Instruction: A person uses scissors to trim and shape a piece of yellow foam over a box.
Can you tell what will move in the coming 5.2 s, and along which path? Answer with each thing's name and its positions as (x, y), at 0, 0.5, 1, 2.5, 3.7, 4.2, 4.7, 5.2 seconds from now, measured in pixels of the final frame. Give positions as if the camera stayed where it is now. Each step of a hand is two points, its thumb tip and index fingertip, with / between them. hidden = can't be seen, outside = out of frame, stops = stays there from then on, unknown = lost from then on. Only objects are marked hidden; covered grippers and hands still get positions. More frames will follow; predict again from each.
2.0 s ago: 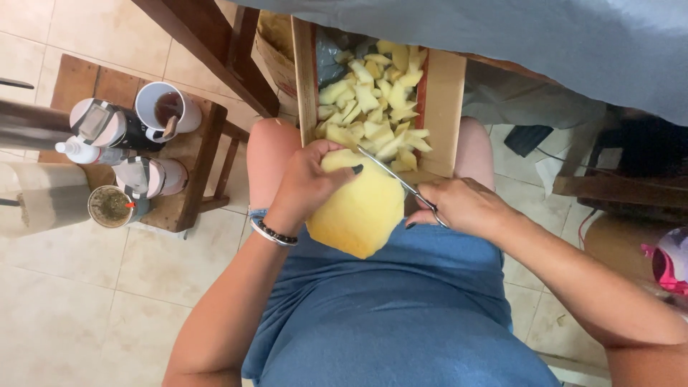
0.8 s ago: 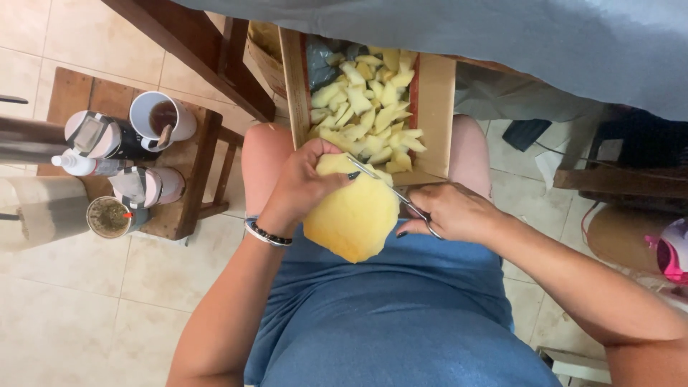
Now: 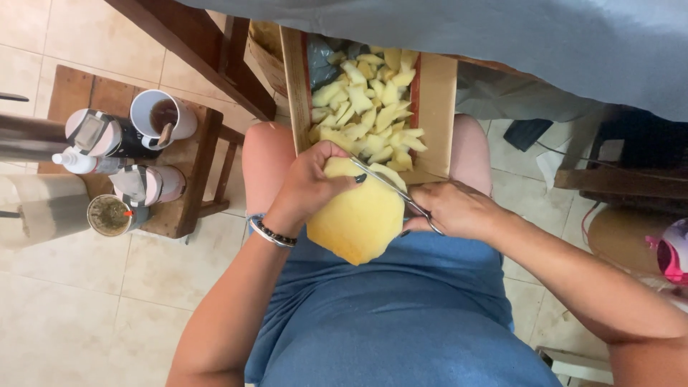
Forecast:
large yellow foam piece: (356, 212) (336, 193) (339, 185) (346, 223) (352, 228) (359, 235) (352, 229) (351, 229)
metal scissors: (400, 192) (417, 169) (404, 173) (452, 180) (413, 197) (408, 200) (410, 196) (413, 211)
left hand: (357, 179)/(350, 158) (327, 175)/(297, 136) (305, 205)/(281, 191) (359, 201)/(350, 163) (366, 202)/(359, 176) (374, 212)/(370, 193) (369, 205)/(370, 185) (356, 217)/(361, 183)
right hand: (406, 231)/(422, 212) (426, 199)/(430, 211) (401, 198)/(384, 213) (445, 222)/(442, 204) (418, 241)/(435, 220) (415, 249)/(428, 207) (419, 241)/(434, 218) (420, 268)/(429, 220)

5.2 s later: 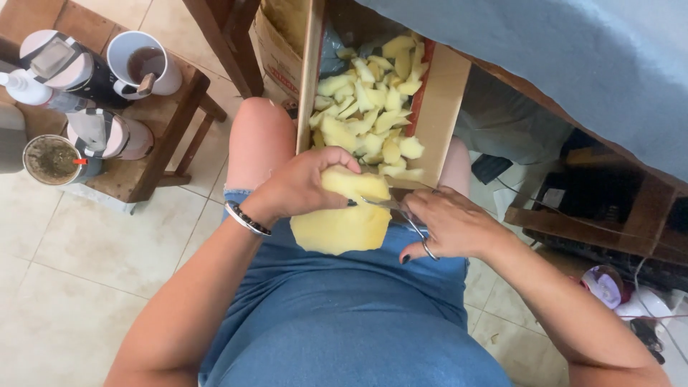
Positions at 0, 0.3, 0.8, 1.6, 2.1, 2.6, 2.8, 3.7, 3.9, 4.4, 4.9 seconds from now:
large yellow foam piece: (343, 213) (346, 204) (337, 204) (344, 204) (338, 187) (346, 193) (345, 192) (343, 189) (342, 180) (355, 201) (343, 189)
metal scissors: (400, 209) (397, 201) (401, 193) (390, 194) (418, 185) (392, 196) (391, 196) (397, 189) (417, 182) (396, 190) (402, 185)
left hand: (352, 201)/(361, 169) (356, 185)/(359, 152) (361, 186)/(352, 158) (368, 184)/(362, 167) (353, 175)/(349, 147) (358, 174)/(353, 151) (359, 169)/(351, 146) (363, 169)/(354, 144) (356, 159)/(346, 114) (358, 179)/(357, 150) (347, 167)/(344, 139)
right hand: (399, 264)/(412, 220) (391, 242)/(408, 224) (396, 235)/(411, 219) (393, 237)/(413, 217) (409, 235)/(421, 210) (385, 243)/(401, 225) (387, 237)/(404, 223) (393, 231)/(411, 217) (409, 225)/(420, 205) (386, 236)/(409, 200) (401, 229)/(418, 215)

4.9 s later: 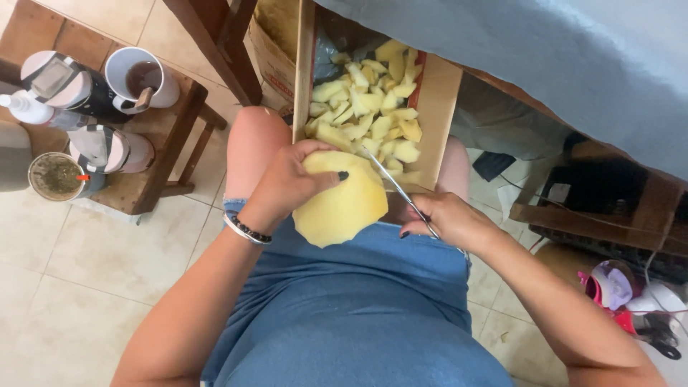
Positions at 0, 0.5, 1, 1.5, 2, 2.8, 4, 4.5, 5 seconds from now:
large yellow foam piece: (340, 198) (381, 214) (383, 230) (340, 228) (338, 209) (328, 204) (345, 193) (334, 189) (346, 204)
metal scissors: (400, 190) (444, 189) (454, 227) (417, 228) (387, 201) (403, 207) (390, 193) (412, 188) (390, 199)
left hand: (343, 176)/(338, 148) (397, 284)/(417, 290) (386, 292)/(328, 191) (344, 232)/(333, 170) (349, 189)/(347, 160) (336, 191)/(335, 159) (346, 179)/(347, 152) (342, 175)/(337, 140) (358, 182)/(356, 159)
right hand: (400, 235)/(417, 220) (414, 215)/(394, 219) (397, 244)/(400, 221) (391, 273)/(411, 230) (378, 242)/(400, 222) (400, 256)/(413, 224) (383, 242)/(399, 218) (404, 232)/(416, 209) (390, 239)/(410, 217)

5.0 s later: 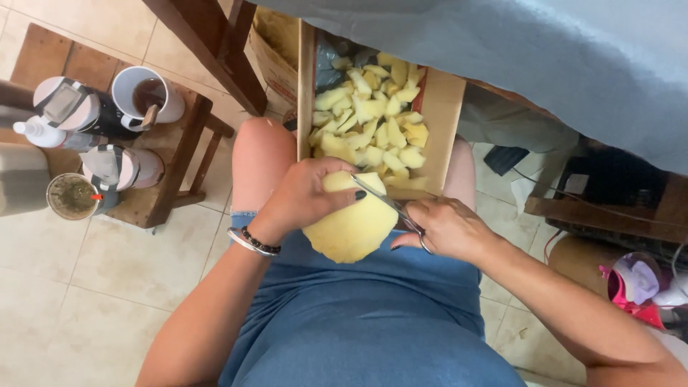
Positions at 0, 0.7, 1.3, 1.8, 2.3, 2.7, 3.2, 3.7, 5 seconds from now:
large yellow foam piece: (349, 216) (342, 212) (348, 211) (351, 213) (342, 205) (344, 205) (349, 206) (349, 206) (351, 194)
metal scissors: (396, 206) (416, 222) (395, 202) (403, 217) (402, 204) (417, 222) (400, 205) (400, 212) (401, 196)
left hand: (360, 194)/(357, 170) (346, 208)/(345, 168) (355, 201)/(335, 161) (361, 204)/(357, 168) (349, 185)/(343, 160) (348, 192)/(345, 161) (351, 190)/(346, 164) (347, 192)/(338, 167) (347, 179)/(337, 157)
right hand: (397, 247)/(417, 224) (418, 271)/(421, 227) (399, 245)/(417, 228) (405, 273)/(419, 222) (400, 244)/(424, 230) (416, 274)/(421, 238) (397, 251)/(416, 234) (394, 264)/(413, 226) (401, 243)/(416, 235)

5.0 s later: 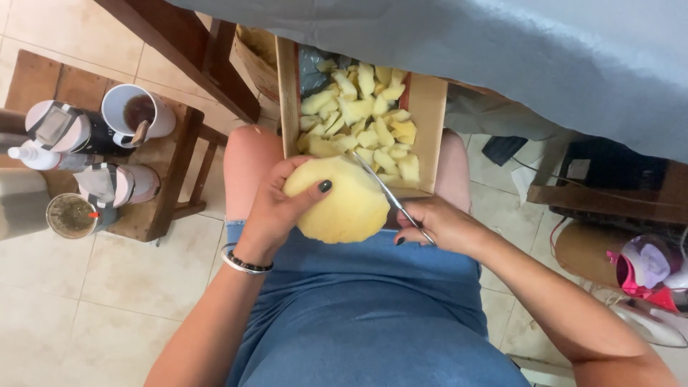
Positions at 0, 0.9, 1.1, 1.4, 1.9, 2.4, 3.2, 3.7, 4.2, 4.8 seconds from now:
large yellow foam piece: (338, 199) (367, 224) (350, 247) (334, 236) (340, 218) (337, 209) (335, 216) stops
metal scissors: (391, 197) (427, 184) (410, 204) (395, 212) (387, 201) (391, 190) (385, 194) (388, 198) (403, 174) (380, 197)
left hand: (332, 184)/(322, 162) (383, 283)/(364, 223) (354, 250)/(313, 172) (341, 227)/(332, 182) (354, 197)/(350, 175) (349, 190)/(341, 156) (349, 197)/(345, 173) (350, 196)/(345, 173) (339, 213)/(327, 171) (338, 207)/(321, 131)
right hand: (394, 244)/(409, 234) (372, 220)/(387, 221) (365, 250)/(367, 213) (380, 265)/(392, 228) (385, 239)/(407, 219) (398, 231)/(417, 217) (398, 241)/(415, 213) (400, 240)/(418, 220) (408, 219)/(418, 200) (395, 243)/(407, 200)

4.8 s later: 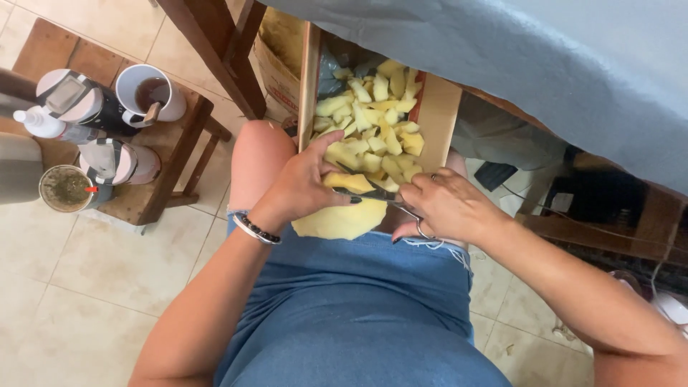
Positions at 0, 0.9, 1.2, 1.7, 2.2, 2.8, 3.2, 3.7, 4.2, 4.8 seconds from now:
large yellow foam piece: (342, 207) (354, 215) (352, 211) (347, 205) (352, 206) (352, 211) (354, 210) (349, 200) (346, 200) (342, 199)
metal scissors: (387, 198) (392, 200) (392, 198) (411, 198) (392, 202) (397, 203) (392, 198) (405, 181) (386, 202) (386, 195)
left hand: (349, 201)/(339, 128) (374, 207)/(370, 193) (372, 200)/(364, 184) (362, 197)/(360, 173) (365, 199)/(362, 177) (370, 202)/(365, 189) (374, 202)/(369, 185) (364, 195)/(357, 168) (345, 201)/(340, 162) (343, 189)/(332, 161)
right hand: (397, 243)/(412, 204) (400, 243)/(414, 211) (398, 236)/(418, 214) (418, 247)/(426, 218) (401, 245)/(419, 220) (406, 242)/(420, 220) (399, 237)/(416, 212) (408, 221)/(417, 203) (396, 256)/(405, 208) (394, 235)/(413, 215)

